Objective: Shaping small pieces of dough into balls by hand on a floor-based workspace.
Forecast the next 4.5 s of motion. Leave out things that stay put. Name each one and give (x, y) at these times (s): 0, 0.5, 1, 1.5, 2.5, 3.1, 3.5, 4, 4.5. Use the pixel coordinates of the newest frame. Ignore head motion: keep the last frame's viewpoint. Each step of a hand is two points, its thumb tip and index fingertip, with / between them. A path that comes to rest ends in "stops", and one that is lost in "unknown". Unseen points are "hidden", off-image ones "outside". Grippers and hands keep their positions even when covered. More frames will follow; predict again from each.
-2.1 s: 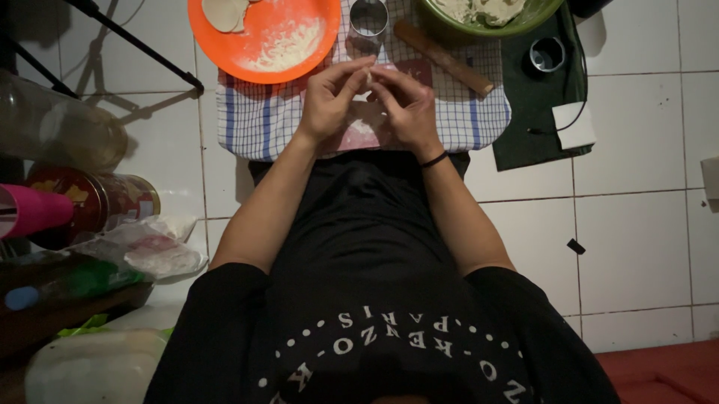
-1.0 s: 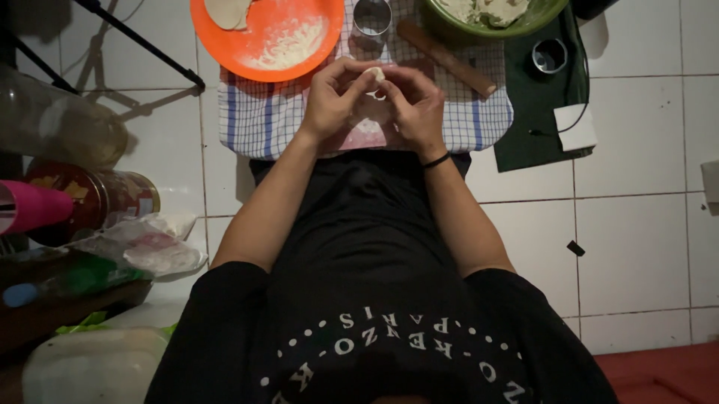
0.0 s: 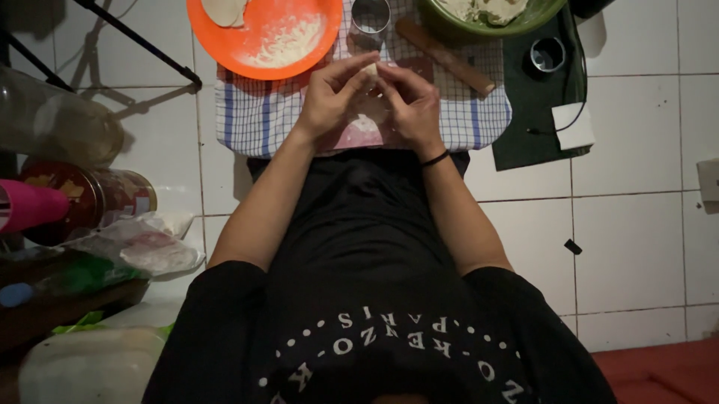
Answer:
right hand: (378, 85)/(376, 67) (378, 86)/(383, 65) (370, 98)/(374, 66) (375, 94)/(375, 69) (370, 95)/(373, 71) (377, 88)/(376, 68) (376, 87)/(384, 61) (374, 89)/(374, 62) (377, 94)/(370, 67)

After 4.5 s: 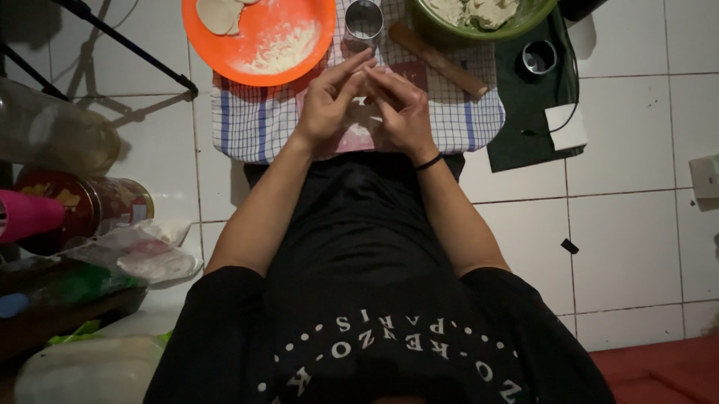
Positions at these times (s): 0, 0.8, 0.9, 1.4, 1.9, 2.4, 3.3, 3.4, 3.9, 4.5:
left hand: (364, 81)/(369, 50) (360, 80)/(372, 58) (360, 80)/(371, 61) (364, 83)/(372, 54) (364, 81)/(373, 58) (364, 78)/(375, 55) (366, 82)/(369, 53) (366, 85)/(370, 61) (363, 85)/(364, 66) (363, 81)/(374, 57)
right hand: (371, 97)/(364, 70) (364, 98)/(370, 67) (364, 99)/(371, 69) (371, 94)/(368, 74) (369, 91)/(368, 70) (370, 92)/(368, 69) (365, 100)/(372, 55) (370, 97)/(376, 57) (363, 105)/(370, 50) (365, 96)/(377, 46)

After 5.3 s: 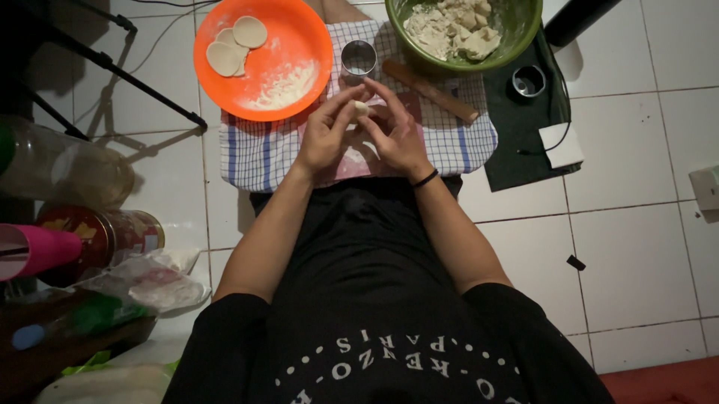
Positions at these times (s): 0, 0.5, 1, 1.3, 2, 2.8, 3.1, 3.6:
small piece of pale dough: (359, 109) (363, 109) (357, 111) (351, 109) (355, 110) (348, 110) (353, 116) (345, 110)
left hand: (351, 101)/(361, 81) (356, 111)/(364, 90) (352, 106)/(365, 93) (356, 110)/(358, 98) (355, 106)/(361, 95) (357, 110)/(361, 87) (353, 111)/(364, 99) (350, 111)/(355, 87)

